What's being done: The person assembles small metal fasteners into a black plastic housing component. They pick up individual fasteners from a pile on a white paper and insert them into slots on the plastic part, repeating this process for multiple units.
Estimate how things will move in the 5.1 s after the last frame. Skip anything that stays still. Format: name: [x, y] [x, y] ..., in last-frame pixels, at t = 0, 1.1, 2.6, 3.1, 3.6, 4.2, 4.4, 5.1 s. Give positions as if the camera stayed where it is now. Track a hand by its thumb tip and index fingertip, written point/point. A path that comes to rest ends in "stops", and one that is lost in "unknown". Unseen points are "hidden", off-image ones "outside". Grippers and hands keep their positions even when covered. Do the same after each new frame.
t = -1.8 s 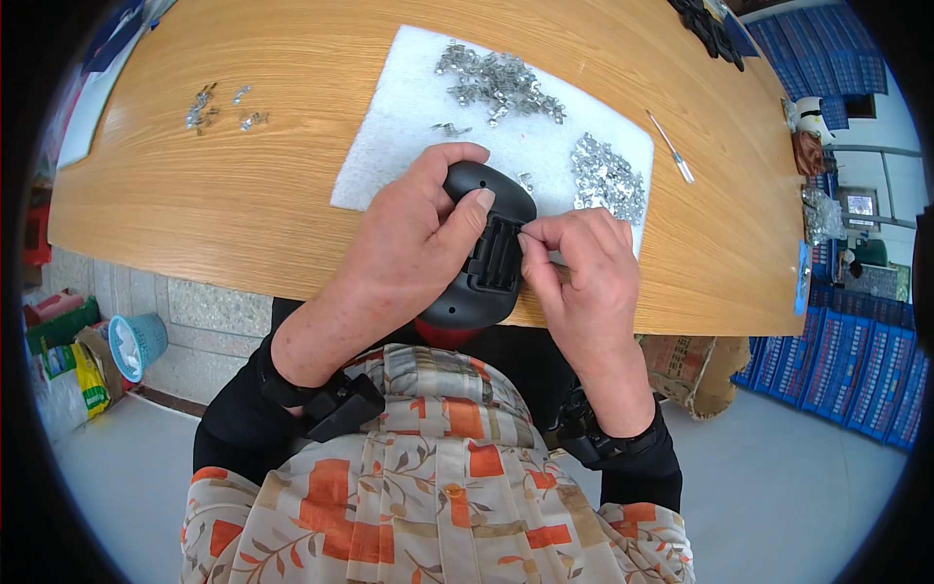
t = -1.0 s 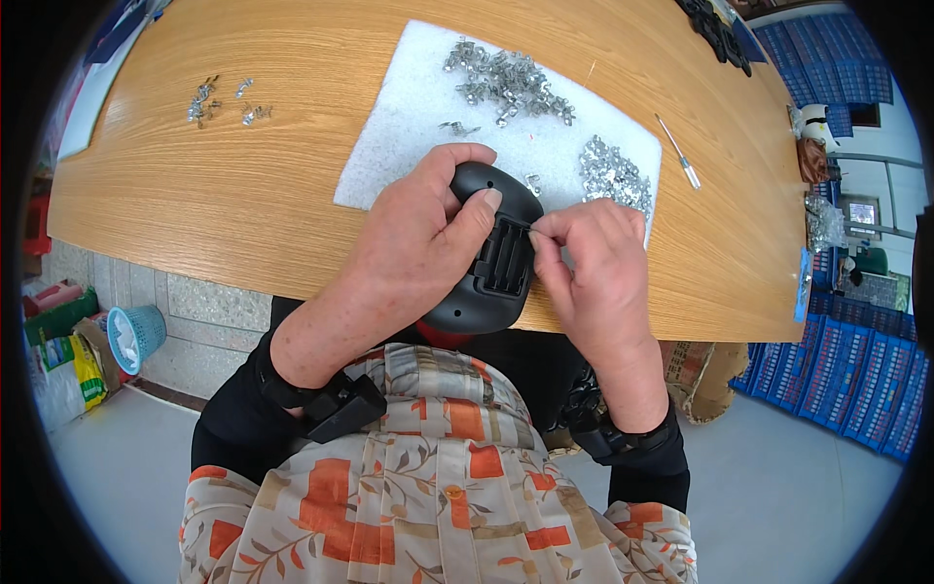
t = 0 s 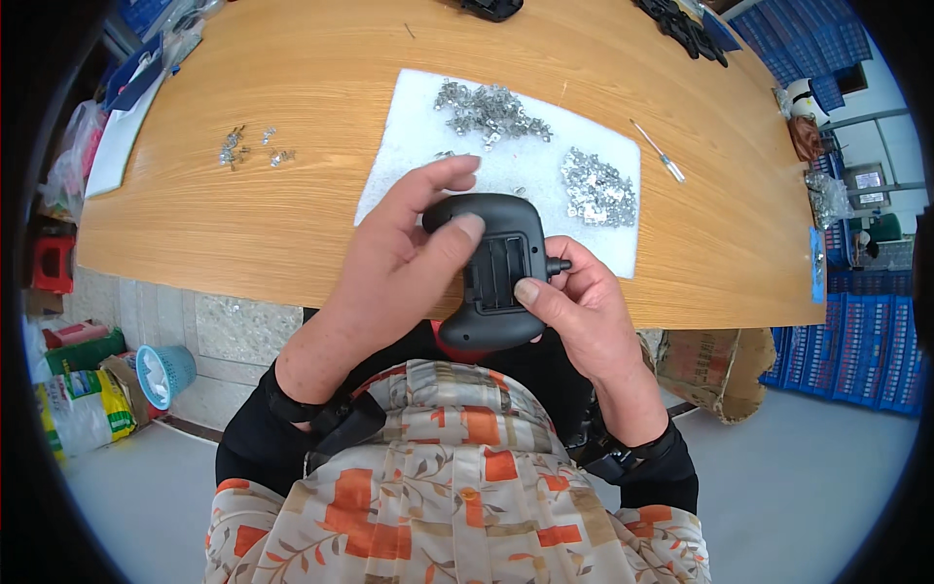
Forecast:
black plastic controller housing: [492, 273] [430, 272] [467, 210] [378, 217] stops
small metal spring contact: [518, 191] [518, 191] [518, 191] [518, 191] [518, 191] [522, 195] [499, 189] [467, 189]
left hand: [469, 223]/[472, 165] [452, 191]/[484, 197] [413, 189]/[414, 149] [357, 182]/[349, 136] [366, 196]/[362, 145] [352, 203]/[358, 141] [343, 200]/[358, 142] [360, 206]/[365, 145]
right hand: [517, 285]/[521, 258] [462, 214]/[454, 211] [524, 251]/[507, 226] [545, 200]/[548, 189] [554, 200]/[556, 186] [537, 197]/[539, 188] [520, 194]/[522, 185] [497, 199]/[498, 182]

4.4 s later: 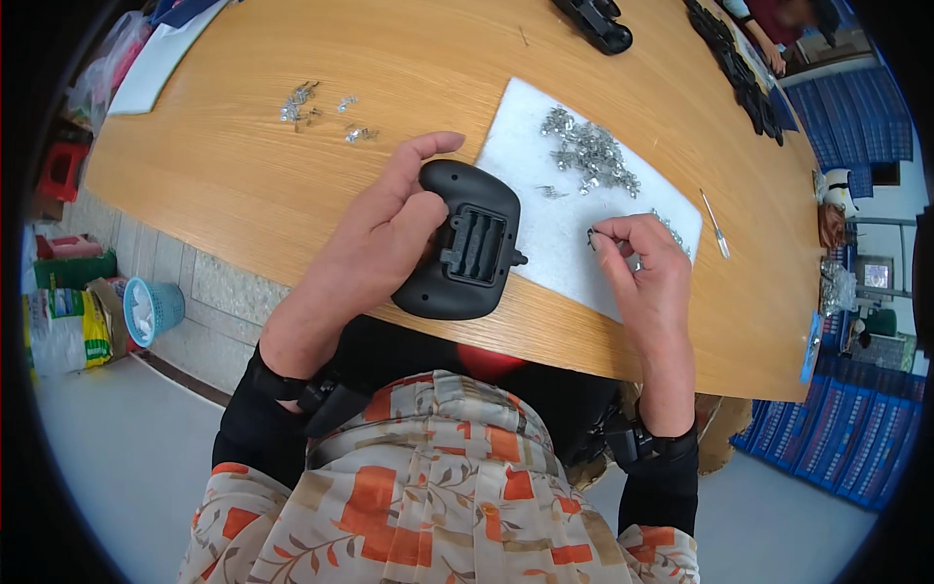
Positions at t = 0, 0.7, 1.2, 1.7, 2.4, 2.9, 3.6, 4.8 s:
small metal spring contact: [591, 238] [562, 229] [560, 234] [582, 226] [487, 212] [498, 202] [480, 213] [581, 217]
left hand: [432, 206]/[456, 142] [447, 216]/[463, 149] [446, 216]/[462, 148] [454, 208]/[468, 147] [457, 200]/[463, 146] [460, 196]/[463, 149] [459, 197]/[462, 149] [455, 202]/[463, 154]
right hand: [600, 242]/[604, 234] [577, 241]/[582, 225] [572, 242]/[566, 227] [580, 237]/[581, 223] [504, 217]/[502, 205] [510, 210]/[506, 203] [502, 224]/[493, 200] [603, 231]/[611, 226]

